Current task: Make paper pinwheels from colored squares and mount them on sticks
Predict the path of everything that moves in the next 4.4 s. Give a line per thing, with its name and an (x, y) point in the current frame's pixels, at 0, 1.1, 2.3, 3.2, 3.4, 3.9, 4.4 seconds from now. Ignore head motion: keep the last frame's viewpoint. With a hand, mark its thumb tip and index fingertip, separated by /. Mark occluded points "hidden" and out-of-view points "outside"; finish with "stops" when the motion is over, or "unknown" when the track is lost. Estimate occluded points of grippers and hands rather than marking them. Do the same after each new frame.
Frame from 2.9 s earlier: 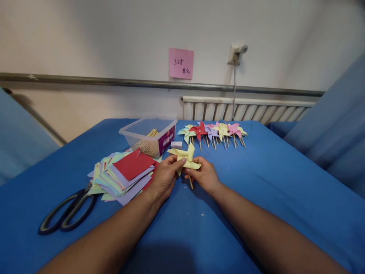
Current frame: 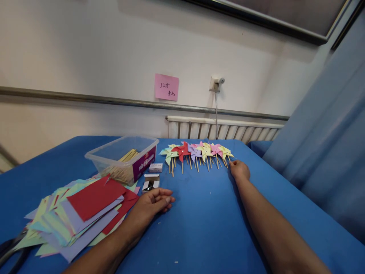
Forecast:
red paper square for a pinwheel: (97, 196) (97, 196) (112, 194) (155, 196) (157, 196) stops
left hand: (172, 197)/(173, 194) (169, 218)/(177, 216) (115, 206)/(108, 200) (151, 197)/(152, 191) (151, 197)/(155, 194) (155, 202)/(158, 198) (146, 193)/(158, 193)
right hand: (230, 162)/(231, 165) (166, 206)/(171, 195) (161, 218)/(159, 215) (163, 204)/(162, 207) (163, 202)/(165, 207) (163, 205)/(163, 200) (165, 203)/(166, 199)

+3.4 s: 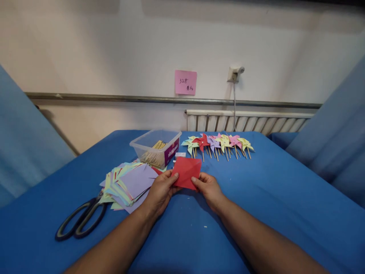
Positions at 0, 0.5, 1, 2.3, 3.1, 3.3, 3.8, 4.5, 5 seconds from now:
red paper square for a pinwheel: (186, 173) (188, 175) (189, 174) (179, 177) (181, 179) (182, 179) (183, 179) (187, 182) (191, 189)
left hand: (182, 174)/(183, 172) (185, 178)/(186, 176) (178, 170)/(186, 171) (179, 176)/(181, 169) (186, 179)/(188, 175) (187, 180)/(189, 176) (189, 183)/(190, 180) (189, 182)/(190, 178) (192, 189)/(191, 181)
right hand: (191, 178)/(192, 182) (192, 180)/(190, 177) (193, 178)/(193, 176) (186, 194)/(181, 185) (191, 182)/(193, 187) (191, 182)/(193, 188) (191, 183)/(192, 188) (198, 175)/(198, 171) (190, 187)/(193, 180)

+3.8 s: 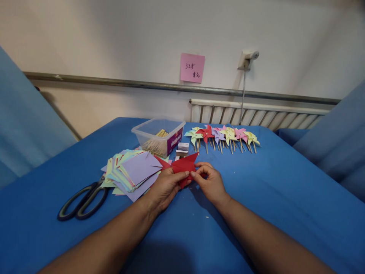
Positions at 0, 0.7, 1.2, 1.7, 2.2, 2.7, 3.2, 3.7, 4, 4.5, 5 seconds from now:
red paper square for a pinwheel: (185, 168) (189, 171) (193, 179) (197, 167) (193, 170) (183, 164) (185, 164) (188, 167) stops
left hand: (192, 173)/(192, 170) (191, 172)/(192, 168) (194, 179)/(193, 171) (191, 171)/(193, 169) (194, 173)/(196, 169) (184, 165)/(187, 164) (185, 167)/(187, 166) (190, 171)/(189, 172) (191, 172)/(191, 172) (191, 170)/(191, 174) (191, 172)/(191, 176)
right hand: (193, 173)/(194, 178) (201, 165)/(201, 162) (192, 177)/(195, 170) (200, 167)/(202, 163) (196, 170)/(199, 166) (197, 172)/(203, 155) (190, 180)/(188, 174) (192, 174)/(196, 179) stops

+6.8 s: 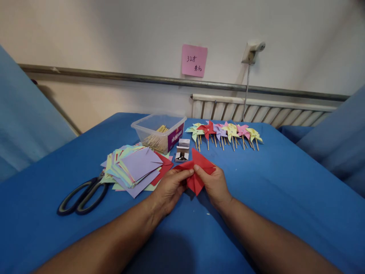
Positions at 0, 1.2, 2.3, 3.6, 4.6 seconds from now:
red paper square for a pinwheel: (195, 169) (188, 163) (191, 165) (192, 184) (195, 167)
left hand: (196, 170)/(197, 166) (188, 166)/(189, 163) (192, 169)/(192, 165) (191, 185)/(190, 186) (198, 167)/(198, 165)
right hand: (195, 166)/(193, 162) (192, 172)/(193, 175) (194, 171)/(197, 175) (190, 181)/(196, 180) (197, 161)/(198, 166)

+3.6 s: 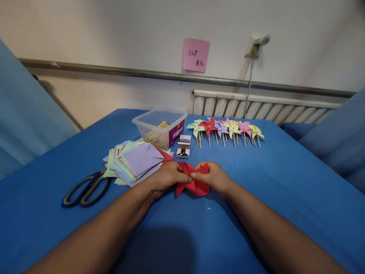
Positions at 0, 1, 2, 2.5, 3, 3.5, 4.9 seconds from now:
red paper square for a pinwheel: (192, 179) (196, 162) (181, 157) (182, 158) (186, 160) (188, 161) (191, 165)
left hand: (192, 180)/(190, 181) (198, 162)/(198, 160) (181, 156)/(181, 151) (181, 157)/(181, 151) (184, 160)/(185, 156) (190, 163)/(189, 160) (194, 165)/(196, 160)
right hand: (190, 176)/(196, 175) (197, 157)/(198, 161) (192, 172)/(189, 161) (190, 172)/(188, 157) (190, 173)/(188, 168) (193, 165)/(195, 169) (194, 165)/(200, 156)

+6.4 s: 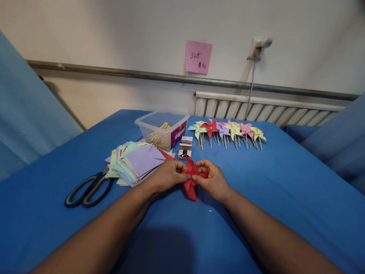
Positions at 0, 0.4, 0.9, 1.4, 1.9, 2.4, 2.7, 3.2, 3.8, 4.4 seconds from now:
red paper square for a pinwheel: (192, 177) (181, 160) (170, 151) stops
left hand: (193, 177)/(186, 179) (182, 162)/(176, 163) (170, 150)/(168, 152) (171, 151)/(168, 153) stops
right hand: (190, 176)/(194, 168) (198, 161)/(197, 163) (184, 155)/(183, 154) unknown

